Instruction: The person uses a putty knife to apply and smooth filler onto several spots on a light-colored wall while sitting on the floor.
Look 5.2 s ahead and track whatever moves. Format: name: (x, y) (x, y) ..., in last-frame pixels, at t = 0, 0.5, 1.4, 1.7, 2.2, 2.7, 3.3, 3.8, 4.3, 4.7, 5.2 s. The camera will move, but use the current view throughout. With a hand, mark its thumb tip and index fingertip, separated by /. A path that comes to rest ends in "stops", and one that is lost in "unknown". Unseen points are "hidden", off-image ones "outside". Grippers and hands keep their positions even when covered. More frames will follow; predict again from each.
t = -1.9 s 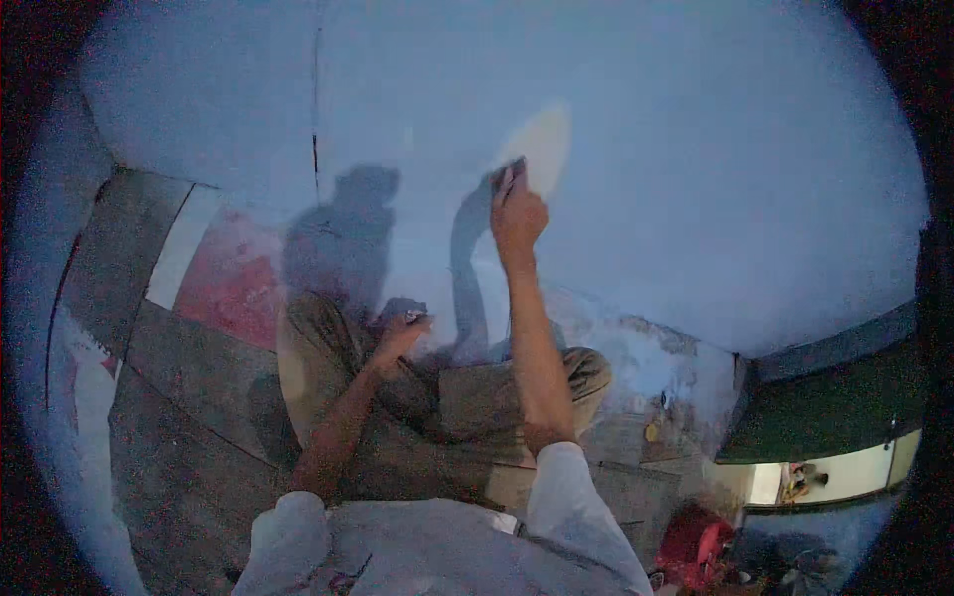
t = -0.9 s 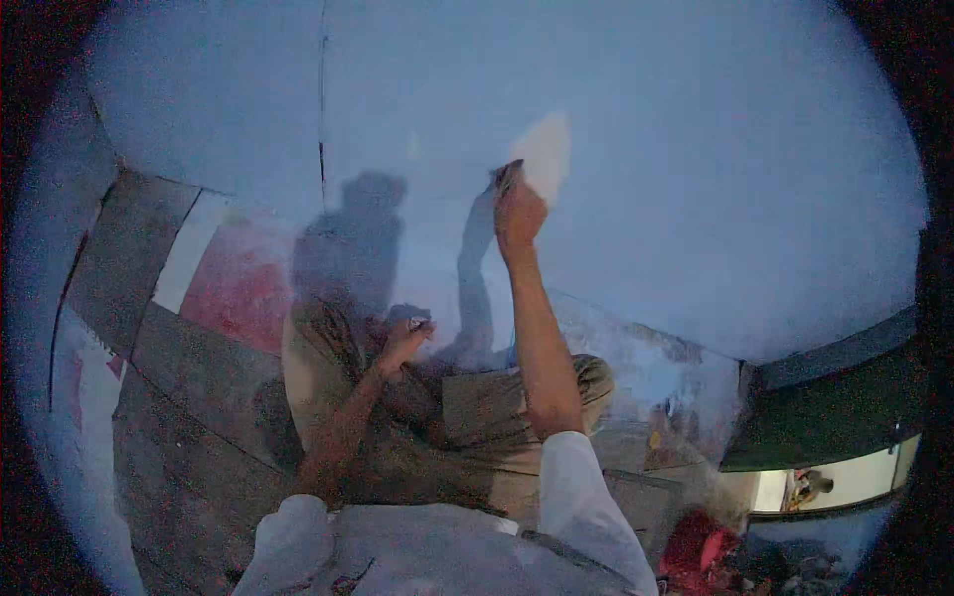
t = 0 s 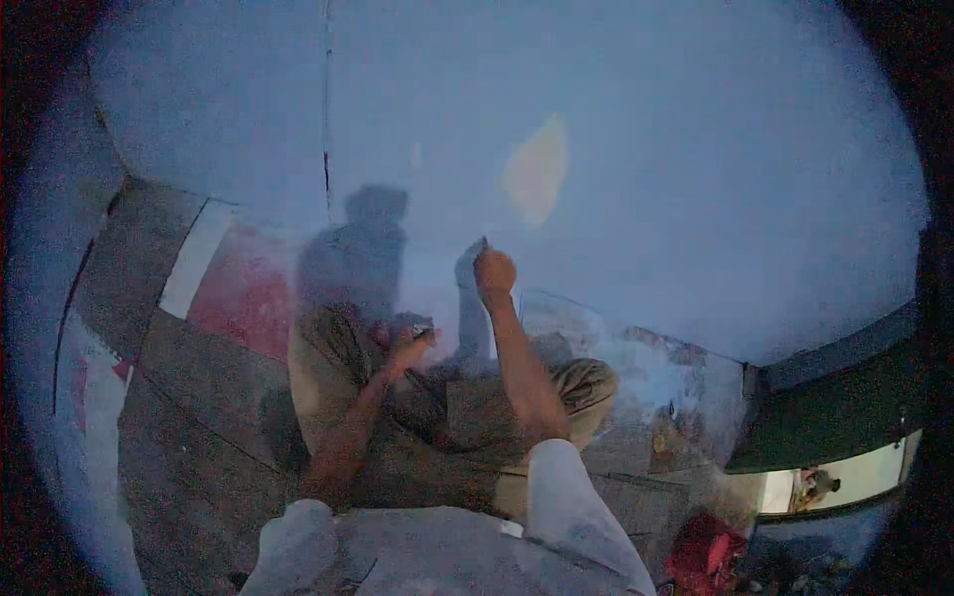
metal putty knife blade: (483, 247) (518, 185) (473, 244) (480, 195) (482, 246) (486, 189) (499, 189) (461, 255) (476, 216) (492, 200) (469, 237)
dark putty knife with handle: (414, 328) (422, 332) (406, 328) (391, 332) (410, 329) (396, 330) (404, 328) (397, 325) (398, 326) (408, 321) (408, 323)
left hand: (436, 336)/(432, 345) (416, 334)/(435, 338) (421, 334)/(418, 338) (412, 340)/(411, 346) (430, 337)/(428, 343) (421, 342)/(419, 330) (419, 337)/(419, 339) (419, 335)/(415, 335) (398, 347)/(416, 330) (426, 334)/(429, 326) (429, 329)/(427, 324)
right hand: (486, 253)/(490, 240) (505, 195)/(513, 179) (468, 240)/(474, 236) (477, 209)/(491, 195) (478, 252)/(483, 247) (482, 193)/(491, 184) (487, 200)/(497, 187) (464, 255)/(471, 257) (472, 218)/(480, 215) (483, 211)/(493, 199) (474, 242)/(482, 238)

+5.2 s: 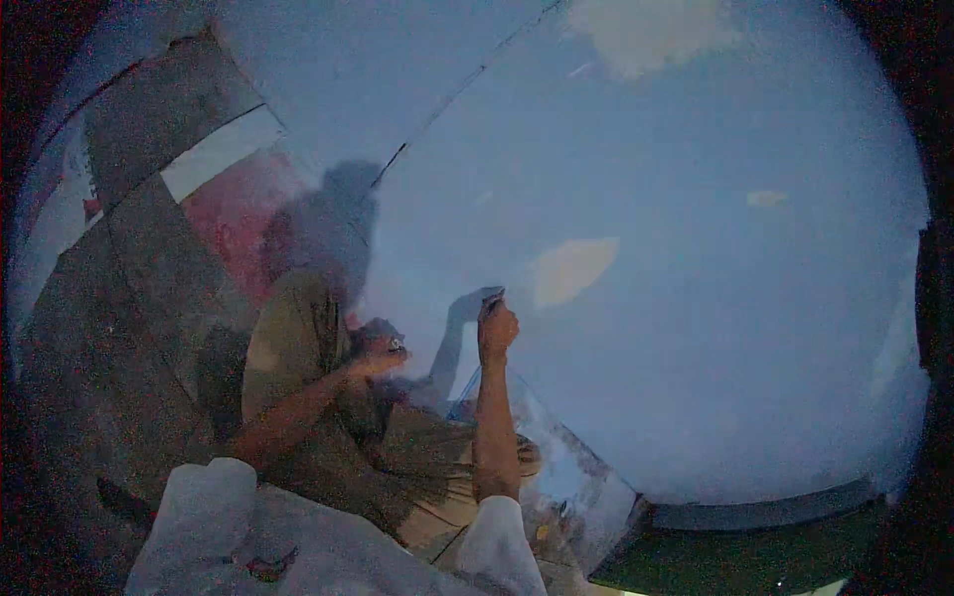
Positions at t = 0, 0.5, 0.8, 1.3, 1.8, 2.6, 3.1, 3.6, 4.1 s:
metal putty knife blade: (492, 298) (509, 274) (486, 298) (503, 272) (536, 265) (547, 277) (482, 329) (541, 293) (473, 353)
dark putty knife with handle: (388, 340) (380, 338) (379, 336) (376, 338) (374, 335) (381, 342) (390, 349) (387, 354) (380, 371)
left hand: (405, 357)/(403, 349) (402, 356)/(389, 352) (390, 348)/(392, 339) (396, 353)/(394, 354) (390, 352)/(390, 351) (389, 350)/(399, 350) (392, 357)/(401, 357) (400, 369)/(400, 367) (400, 386)/(399, 383)
right hand: (494, 305)/(502, 305) (512, 275)/(517, 280) (488, 299)/(493, 304) (501, 277)/(512, 271) (526, 270)/(540, 261) (535, 280)/(545, 276) (481, 324)/(481, 334) (536, 287)/(531, 293) (479, 347)/(473, 356)

